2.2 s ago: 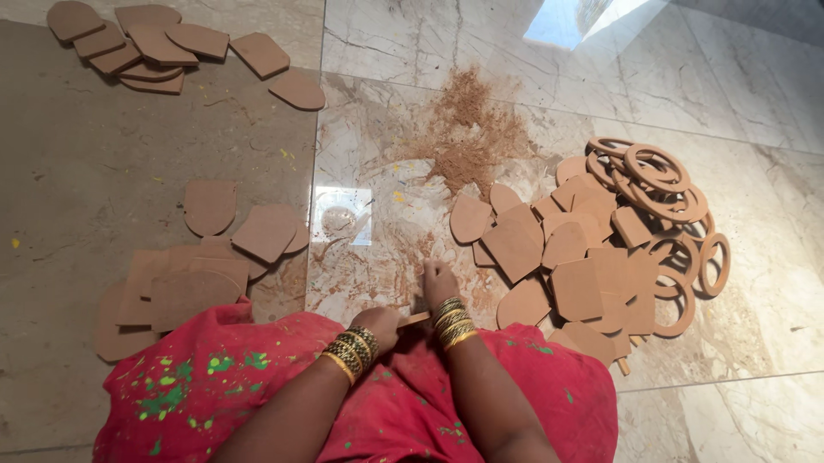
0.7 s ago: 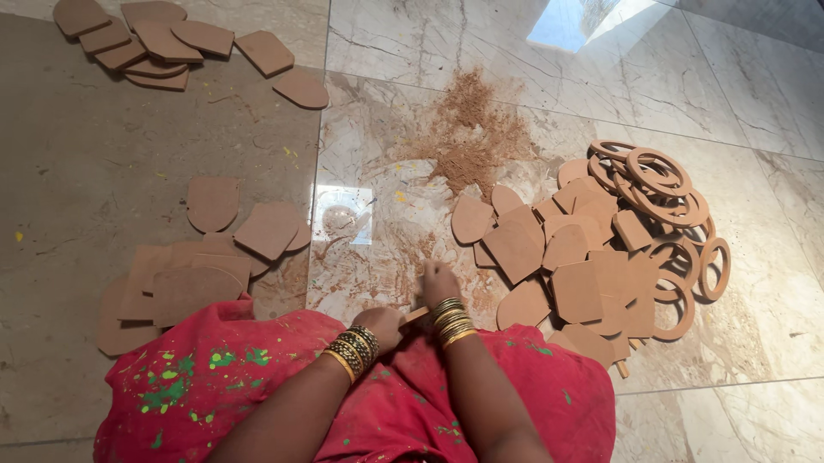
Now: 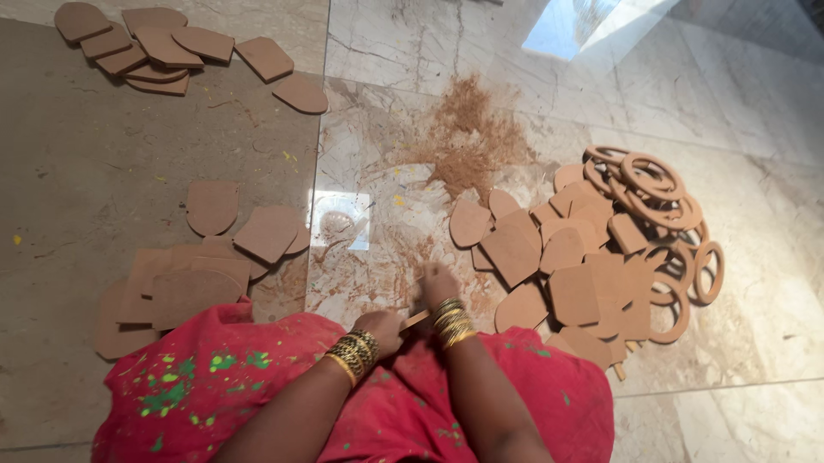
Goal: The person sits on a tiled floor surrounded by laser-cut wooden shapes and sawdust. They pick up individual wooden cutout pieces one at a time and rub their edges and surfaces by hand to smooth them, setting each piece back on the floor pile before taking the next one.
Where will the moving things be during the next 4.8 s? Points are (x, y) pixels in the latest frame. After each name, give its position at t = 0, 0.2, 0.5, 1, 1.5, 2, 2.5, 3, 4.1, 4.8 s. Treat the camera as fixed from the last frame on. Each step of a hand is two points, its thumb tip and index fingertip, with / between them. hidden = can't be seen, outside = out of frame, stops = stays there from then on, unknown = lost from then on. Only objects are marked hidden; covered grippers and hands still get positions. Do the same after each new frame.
left hand: (397, 337)/(398, 335) (403, 332)/(401, 320) (396, 337)/(396, 332) (400, 336)/(397, 331) (395, 335)/(399, 332) (401, 327)/(399, 327) (409, 327)/(407, 323) (411, 328)/(413, 325) (412, 329)/(412, 323) (401, 339)/(400, 330)
right hand: (419, 266)/(421, 274) (375, 293)/(383, 293) (430, 259)/(430, 271) (418, 264)/(419, 278) (399, 270)/(403, 281) (398, 273)/(401, 284) (392, 274)/(396, 286) (399, 274)/(401, 284) (407, 268)/(410, 287) (392, 278)/(398, 291)

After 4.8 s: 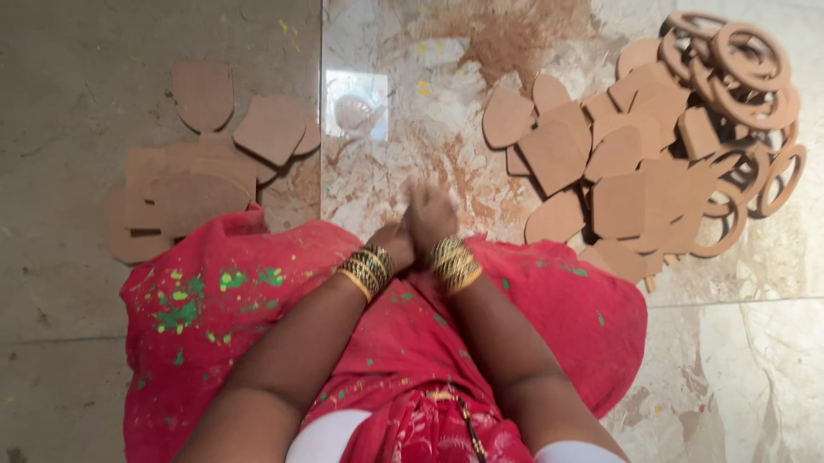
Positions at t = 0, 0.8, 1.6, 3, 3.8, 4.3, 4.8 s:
flat brown wooden cutout: hidden (422, 203) (428, 197) (431, 216) (438, 210) (442, 207) (418, 188)
left hand: (423, 241)/(423, 231) (428, 222)/(433, 215) (431, 217)/(432, 214) (430, 228)/(433, 219) (434, 218)/(434, 221) (442, 225)/(436, 208) (419, 198)/(410, 185)
right hand: (415, 178)/(421, 191) (445, 160)/(439, 182) (446, 156)/(445, 182) (440, 162)/(442, 186) (414, 172)/(428, 193) (476, 150)/(450, 174) (434, 203)/(439, 181)

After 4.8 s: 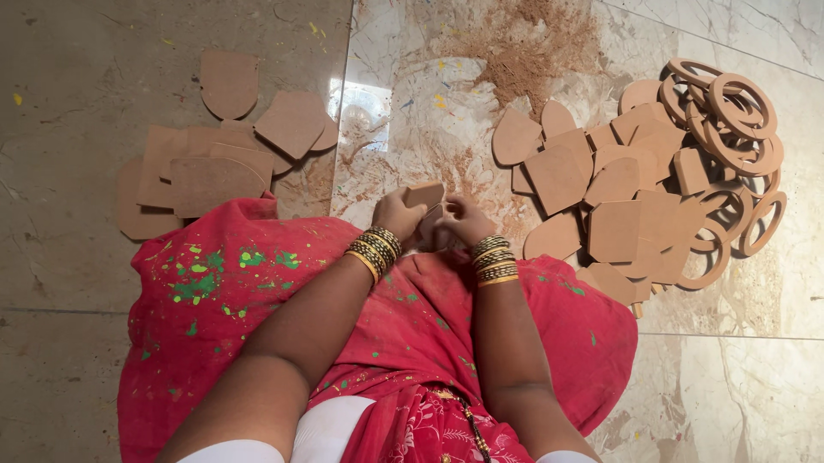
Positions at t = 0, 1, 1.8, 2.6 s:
flat brown wooden cutout: (424, 198) (438, 213) (417, 211) (418, 192)
small dark sandpaper piece: (433, 224) (480, 187) (433, 188) (446, 212)
left hand: (424, 207)/(416, 195) (432, 222)/(430, 205) (425, 225)/(429, 217) (415, 202)/(412, 182)
right hand: (437, 215)/(444, 193) (464, 183)/(485, 162) (429, 183)/(437, 171) (464, 178)/(478, 174)

